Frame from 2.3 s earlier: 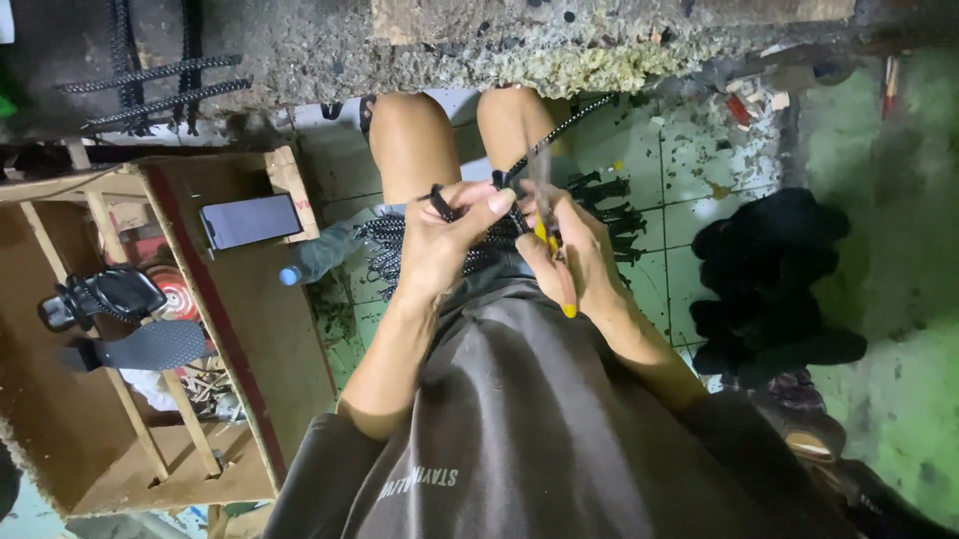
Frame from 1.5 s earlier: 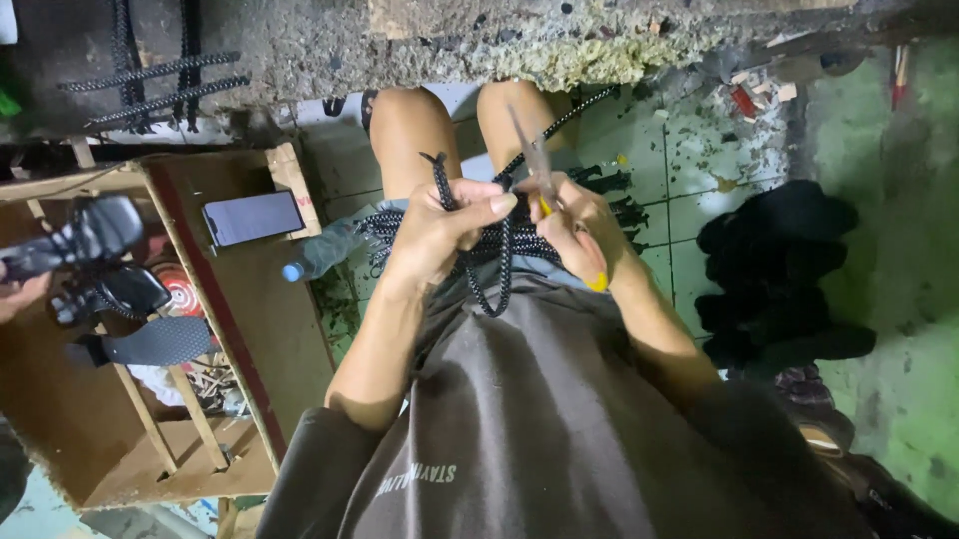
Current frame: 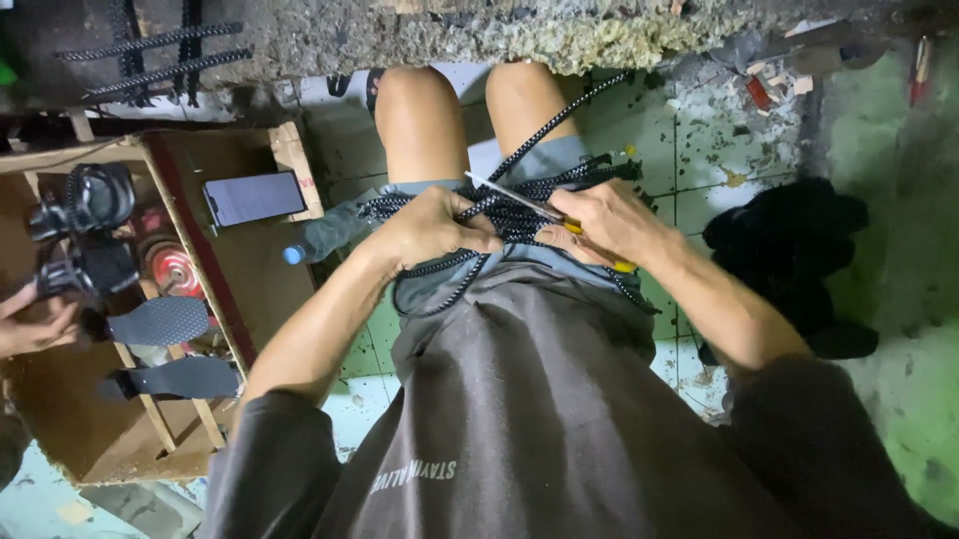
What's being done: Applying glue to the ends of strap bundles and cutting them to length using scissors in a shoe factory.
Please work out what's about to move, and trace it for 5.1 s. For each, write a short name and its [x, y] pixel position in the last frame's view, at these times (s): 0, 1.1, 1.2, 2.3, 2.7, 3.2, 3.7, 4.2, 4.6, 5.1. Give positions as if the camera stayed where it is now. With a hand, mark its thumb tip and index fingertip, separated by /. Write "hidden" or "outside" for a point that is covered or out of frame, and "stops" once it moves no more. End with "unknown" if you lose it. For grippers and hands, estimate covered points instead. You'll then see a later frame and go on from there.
yellow-handled scissors: [560, 220] [549, 208] [548, 202] [535, 199] [534, 202] [543, 217] [511, 233] [515, 223] [518, 239] [621, 212]
black cord with white flecks: [472, 266] [498, 249] [494, 227] [445, 167] [445, 157] [503, 213] [424, 130] [455, 175] [446, 194] outside
left hand: [501, 243]/[497, 235] [511, 177]/[501, 170] [497, 155]/[492, 134] [370, 93]/[387, 68] [363, 96]/[376, 65] [494, 221]/[492, 217] [418, 156]/[442, 140] [448, 190]/[462, 165] [441, 199]/[462, 175] outside
right hand: [542, 244]/[569, 230] [518, 220]/[525, 214] [514, 209]/[516, 208] [501, 227]/[508, 187] [501, 207]/[504, 205] [519, 222]/[519, 207] [522, 238]/[478, 242] [527, 219]/[477, 235] [539, 230]/[495, 268] [664, 207]/[588, 232]

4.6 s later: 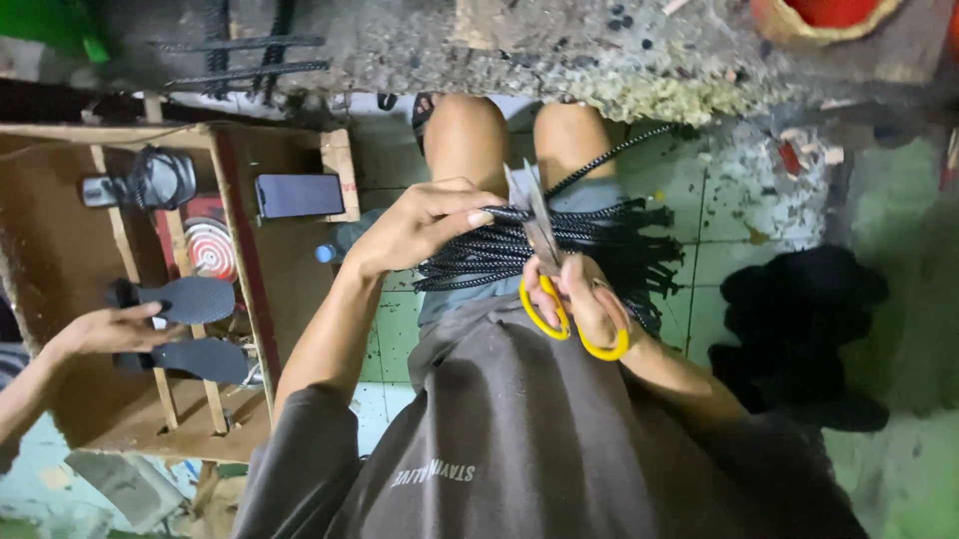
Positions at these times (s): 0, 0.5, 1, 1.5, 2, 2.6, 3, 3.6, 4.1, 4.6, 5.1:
yellow-handled scissors: [550, 264] [653, 251] [656, 271] [648, 230] [674, 228] [594, 275] [585, 277] [602, 250] [581, 230] [593, 236] [599, 233]
black cord with white flecks: [491, 213] outside hidden hidden hidden hidden hidden hidden hidden hidden hidden
black cord with white flecks: [590, 166] [590, 166] [590, 166] [577, 177] [564, 225] [550, 216] [540, 205] [535, 217] [549, 219] [548, 228] [553, 225]
left hand: [486, 217]/[509, 197] outside unknown
right hand: [572, 258]/[523, 289] [696, 251]/[618, 266] [691, 265]/[620, 281] [622, 216]/[618, 219] [650, 221]/[631, 218] [566, 279]/[570, 296] [559, 275]/[563, 280] [582, 255]/[584, 222] [566, 232]/[569, 200] [564, 225]/[560, 227] [569, 219]/[565, 223]

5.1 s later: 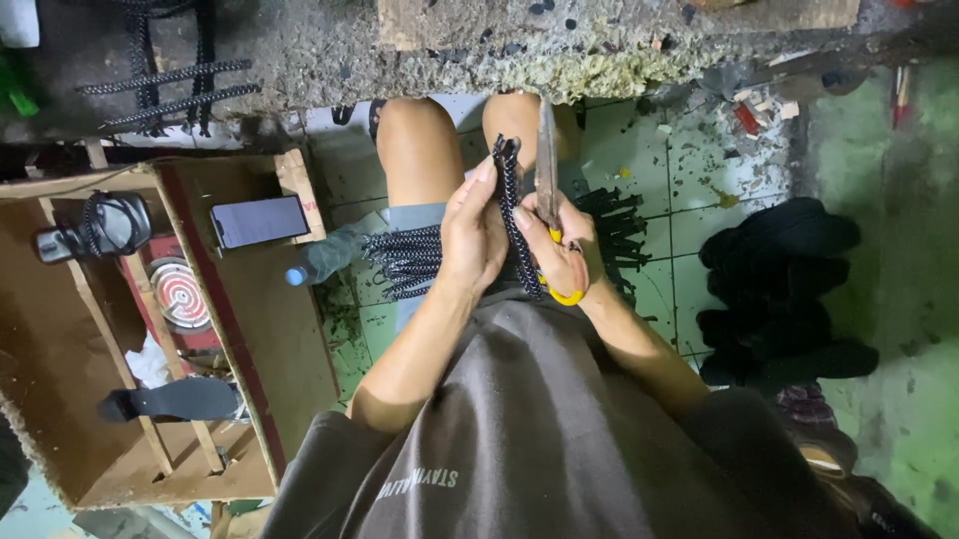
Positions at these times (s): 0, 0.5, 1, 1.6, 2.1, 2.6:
yellow-handled scissors: [551, 225] [548, 223] [541, 231] [548, 248] [505, 269] [502, 254]
black cord with white flecks: [512, 222] [511, 228] [456, 197] [489, 235] [414, 174] [440, 210]
left hand: [489, 163]/[505, 145] [486, 157]/[495, 143] [378, 118]/[389, 91] [470, 199]/[472, 178] [402, 189]/[425, 197] [430, 220]/[452, 213]
right hand: [519, 215]/[518, 219] [516, 214]/[519, 210] [507, 244]/[515, 227] [517, 251]/[523, 238] [518, 271]/[464, 263] [531, 238]/[458, 262]

